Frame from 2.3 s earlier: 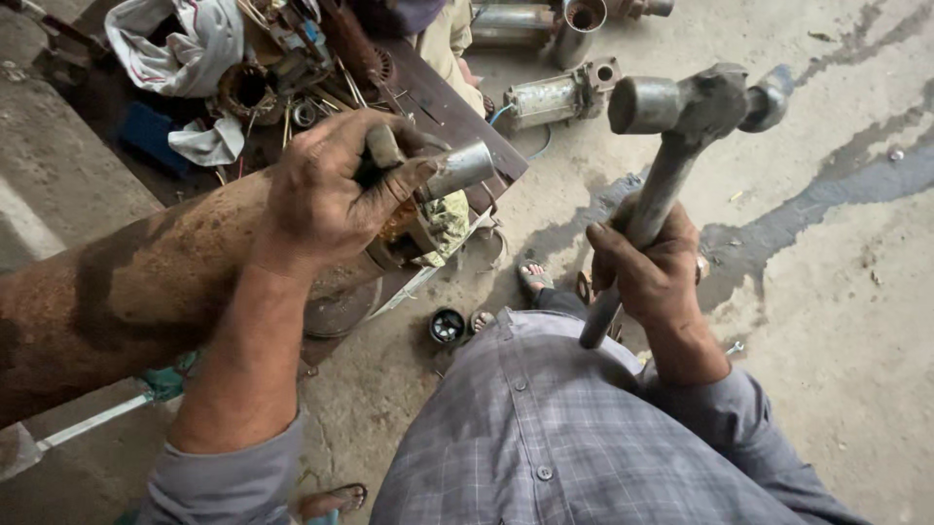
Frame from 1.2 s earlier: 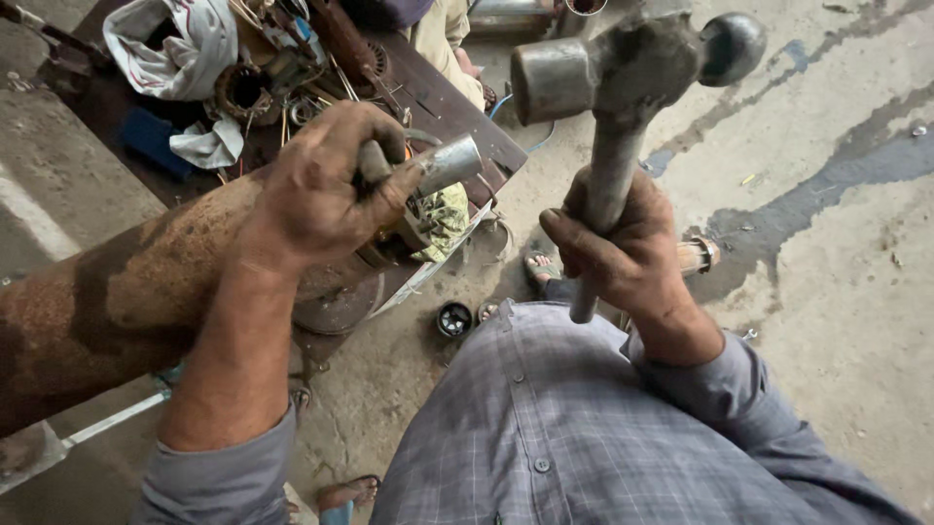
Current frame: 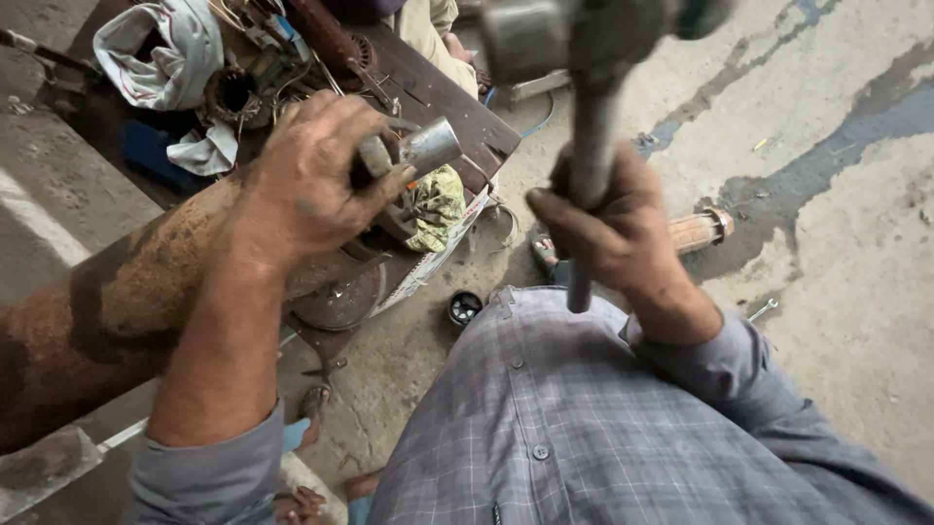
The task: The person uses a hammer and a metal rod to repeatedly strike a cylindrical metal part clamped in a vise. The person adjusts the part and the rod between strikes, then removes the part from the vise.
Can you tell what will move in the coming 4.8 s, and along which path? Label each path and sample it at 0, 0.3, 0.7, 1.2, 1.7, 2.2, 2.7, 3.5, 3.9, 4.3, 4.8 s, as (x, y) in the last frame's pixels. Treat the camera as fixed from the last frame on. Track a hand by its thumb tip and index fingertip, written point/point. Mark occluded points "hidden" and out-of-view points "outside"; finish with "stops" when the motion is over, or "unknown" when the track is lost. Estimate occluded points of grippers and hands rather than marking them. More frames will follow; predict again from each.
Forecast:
ball-peen hammer with steel handle: (594, 124) (468, 199) (498, 179) (537, 174) (527, 192) (580, 155) (627, 121) (541, 151) (493, 140) (466, 139) (466, 139)
short metal rod: (376, 159) (376, 165) (376, 173) (385, 172) (372, 173) (374, 166) (366, 183) (439, 427) (475, 435) (511, 443) (512, 434)
large rusty cylindrical pump motor: (128, 306) (128, 306) (128, 306) (128, 306) (128, 306) (128, 306) (128, 306) (128, 306) (128, 306) (128, 306) (213, 237)
left hand: (410, 178)/(387, 142) (401, 179)/(387, 158) (418, 193)/(393, 158) (422, 185)/(396, 148) (408, 185)/(394, 148) (416, 180)/(390, 150) (411, 178)/(394, 157) (465, 406)/(458, 426) (520, 449)/(528, 474) (510, 408)/(523, 431) (516, 406)/(518, 422)
right hand: (534, 201)/(558, 180) (485, 251)/(491, 216) (501, 217)/(514, 199) (506, 212)/(529, 199) (522, 231)/(536, 213) (546, 195)/(558, 193) (557, 191)/(574, 182) (550, 173)/(546, 145) (468, 89)/(466, 104) (490, 165)/(467, 157) (471, 224)/(435, 167)

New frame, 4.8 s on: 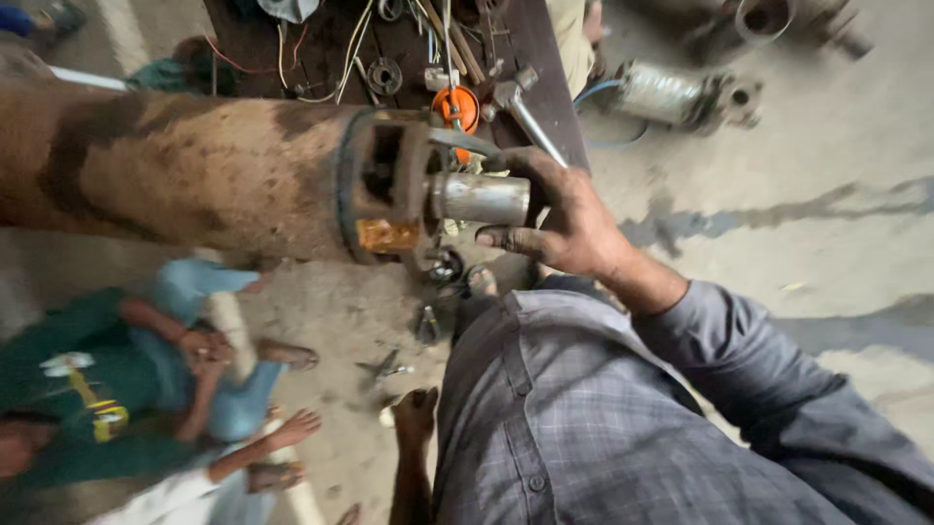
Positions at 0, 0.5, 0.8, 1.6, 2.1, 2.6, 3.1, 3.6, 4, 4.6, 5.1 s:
short metal rod: (419, 400) (272, 357) (310, 382) (347, 389) (389, 367) (439, 226) hidden hidden hidden hidden hidden
large rusty cylindrical pump motor: (219, 175) (189, 163) (161, 163) (190, 150) (239, 172) (315, 155) stops
left hand: (436, 380)/(430, 393) (304, 349)/(285, 361) (336, 378)/(316, 388) (369, 381)/(357, 388) (402, 367)/(398, 371) (442, 218)/(439, 207) (448, 364)/(466, 392) (467, 382)/(463, 378) (371, 404)/(318, 393) (402, 413)/(378, 408) (478, 434)/(494, 433)
right hand: (488, 246)/(489, 173) (408, 270)/(405, 215) (370, 266)/(377, 199) (459, 256)/(464, 206) (522, 245)/(536, 210) (590, 264)/(595, 246) (633, 244)/(644, 235) (585, 212)/(590, 194) (515, 261)/(522, 243) (468, 276)/(469, 258) (170, 417)/(153, 414)

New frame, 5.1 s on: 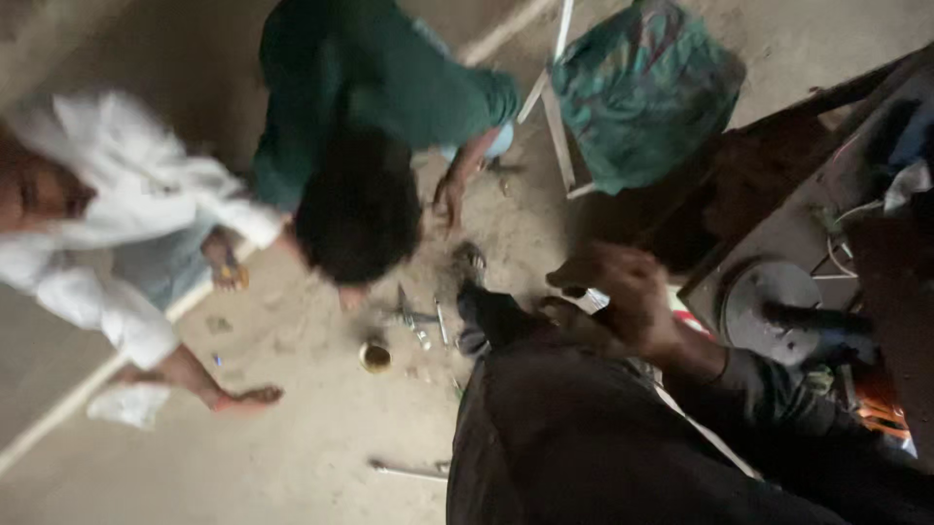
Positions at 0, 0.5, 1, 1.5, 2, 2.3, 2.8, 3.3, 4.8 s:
large rusty cylindrical pump motor: (897, 314) (897, 314) (897, 314) (897, 314) (852, 333) (856, 313) (880, 285) (811, 308) (875, 280)
left hand: (447, 478)/(443, 483) (391, 346)/(385, 352) (403, 224)/(391, 225) (465, 147)/(458, 144) (623, 125)/(621, 118) (827, 66)/(831, 83) (845, 149)/outside (819, 137)/(863, 132) (846, 154)/(910, 145)
right hand: (554, 296)/(559, 281) (558, 398)/(515, 356) (651, 296)/(634, 233) outside (757, 173)/(865, 198) (562, 274)/(581, 307) (487, 265)/(496, 292) (444, 264)/(444, 293) (417, 250)/(410, 276)

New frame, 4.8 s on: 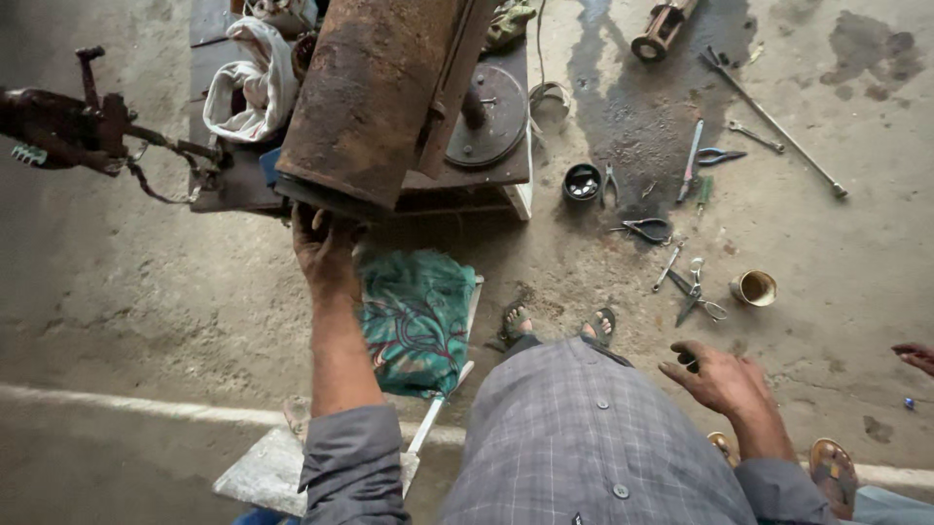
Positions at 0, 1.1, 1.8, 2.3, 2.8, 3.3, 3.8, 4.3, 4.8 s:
large rusty cylindrical pump motor: (365, 80) (388, 89) (397, 76) (401, 70) (399, 62) (402, 58) (401, 55) (399, 54) (390, 51)
left hand: (341, 200)/(298, 173) (403, 229)/(363, 215) (401, 236)/(361, 216) (386, 230)/(320, 201) (418, 214)/(320, 180) (421, 206)/(328, 169) (418, 209)/(323, 169) (416, 208)/(322, 171) (399, 213)/(310, 170)
right hand: (657, 363)/(675, 345) (661, 343)/(677, 325) (655, 357)/(673, 338) (646, 368)/(664, 353) (638, 370)/(658, 354) (637, 368)/(658, 354) (636, 368)/(657, 354) (636, 372)/(656, 359) (638, 378)/(657, 365)

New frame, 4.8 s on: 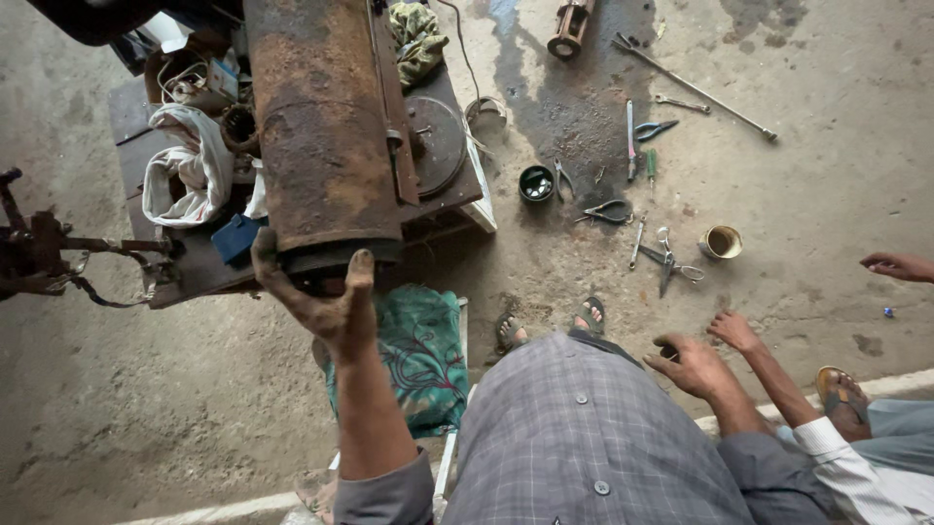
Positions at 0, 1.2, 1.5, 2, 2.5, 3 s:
large rusty cylindrical pump motor: (318, 105) (289, 114) (291, 121) (304, 135) (304, 137) (309, 144)
left hand: (365, 259)/(265, 239) (252, 266)/(171, 209) (261, 264)/(174, 207) (273, 254)/(183, 193) (176, 277)/(208, 202) (184, 279)/(210, 198)

